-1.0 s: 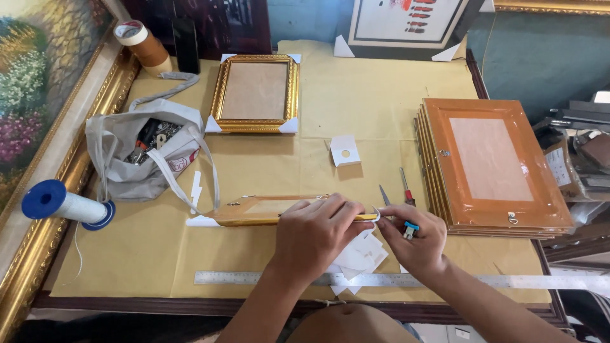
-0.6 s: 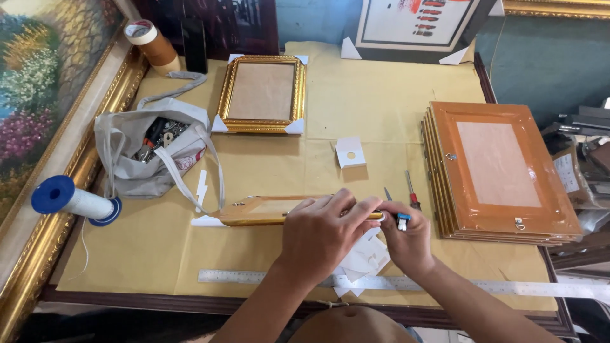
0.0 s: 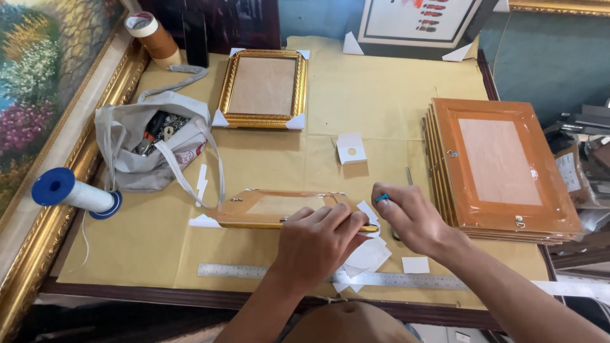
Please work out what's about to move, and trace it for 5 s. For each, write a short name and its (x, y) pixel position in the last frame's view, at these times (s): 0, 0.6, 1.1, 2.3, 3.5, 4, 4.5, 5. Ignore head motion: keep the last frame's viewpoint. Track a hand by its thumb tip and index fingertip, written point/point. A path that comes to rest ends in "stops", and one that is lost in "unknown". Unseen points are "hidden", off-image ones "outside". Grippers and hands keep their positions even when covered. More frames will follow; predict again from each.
gold picture frame: (291, 209) (287, 211) (287, 212) (280, 170) (297, 157) (286, 162) (282, 179) (281, 194)
small blue stapler: (383, 200) (365, 216) (368, 218) (397, 165) (384, 133) (380, 149) (390, 165) (356, 198)
white paper corner protector: (373, 232) (369, 235) (370, 236) (366, 163) (359, 135) (364, 154) (361, 187) (362, 213)
left hand: (371, 228)/(354, 222) (367, 233)/(352, 224) (377, 235)/(355, 219) (362, 164)/(355, 159) (367, 131)/(359, 119) (354, 152)/(367, 137) (352, 188)/(360, 177) (345, 211)/(350, 207)
right hand: (380, 201)/(388, 214) (373, 234)/(354, 207) (368, 235)/(359, 214) (363, 168)/(379, 160) (368, 136)/(371, 123) (373, 162)/(367, 155) (386, 164)/(387, 178) (354, 217)/(346, 192)

